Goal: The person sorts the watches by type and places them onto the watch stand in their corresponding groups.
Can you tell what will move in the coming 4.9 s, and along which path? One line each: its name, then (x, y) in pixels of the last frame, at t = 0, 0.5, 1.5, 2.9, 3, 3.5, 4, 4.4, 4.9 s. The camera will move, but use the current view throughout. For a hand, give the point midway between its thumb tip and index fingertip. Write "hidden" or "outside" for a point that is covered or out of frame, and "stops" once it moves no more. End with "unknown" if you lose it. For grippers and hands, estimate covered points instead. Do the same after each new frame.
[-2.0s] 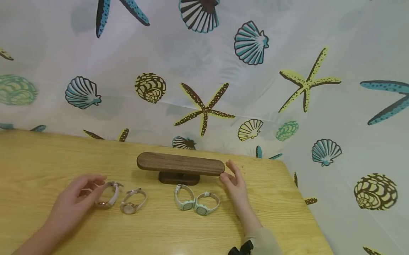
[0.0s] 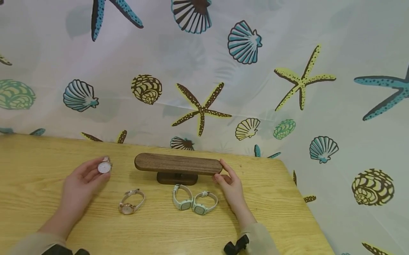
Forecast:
round rose-gold watch with white strap: (104, 166) (128, 158) (140, 159) (173, 163) stops
left hand: (107, 162) (128, 154) (139, 155) (167, 160) (168, 160) (160, 163) (138, 191) (135, 200) (138, 189)

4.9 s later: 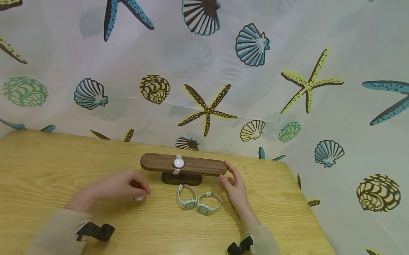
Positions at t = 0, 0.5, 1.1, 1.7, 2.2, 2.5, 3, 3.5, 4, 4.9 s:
round rose-gold watch with beige strap: (138, 196) (136, 164) (146, 161) (149, 163) (151, 163) (156, 162) (163, 162) stops
left hand: (144, 187) (138, 156) (141, 156) (145, 159) (147, 158) (153, 156) (159, 156) (156, 156) (143, 151) (143, 153)

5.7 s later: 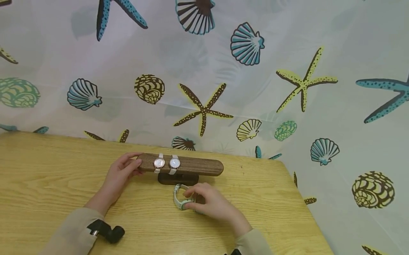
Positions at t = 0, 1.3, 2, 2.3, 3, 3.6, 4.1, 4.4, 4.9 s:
square mint-green watch: (185, 203) (185, 198) (230, 164) (227, 168) (224, 168) (224, 168) (223, 168) (223, 168) (219, 168)
right hand: (177, 193) (177, 191) (218, 158) (216, 160) (212, 163) (211, 163) (211, 163) (211, 163) (208, 163)

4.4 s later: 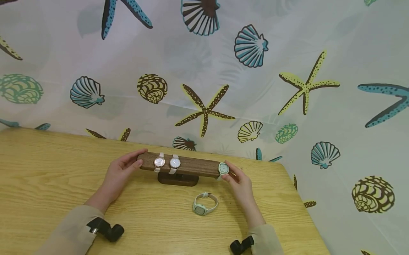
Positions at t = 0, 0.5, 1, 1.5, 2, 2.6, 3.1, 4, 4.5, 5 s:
square mint-green watch: (223, 169) (219, 169) (213, 168) (195, 167) stops
square mint-green watch: (201, 208) (201, 208) (201, 208) (201, 208) (201, 208) (201, 208) (198, 207) (208, 194) (225, 184) (223, 169)
right hand: (212, 164) (209, 163) (202, 164) (187, 163) (189, 162) (184, 187) (183, 200) (192, 187) (207, 175) (210, 158)

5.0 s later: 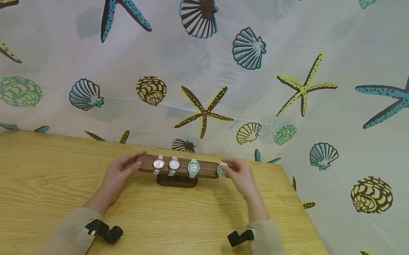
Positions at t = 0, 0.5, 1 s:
square mint-green watch: (222, 170) (216, 170) (212, 171)
right hand: (209, 160) (205, 161) (202, 164)

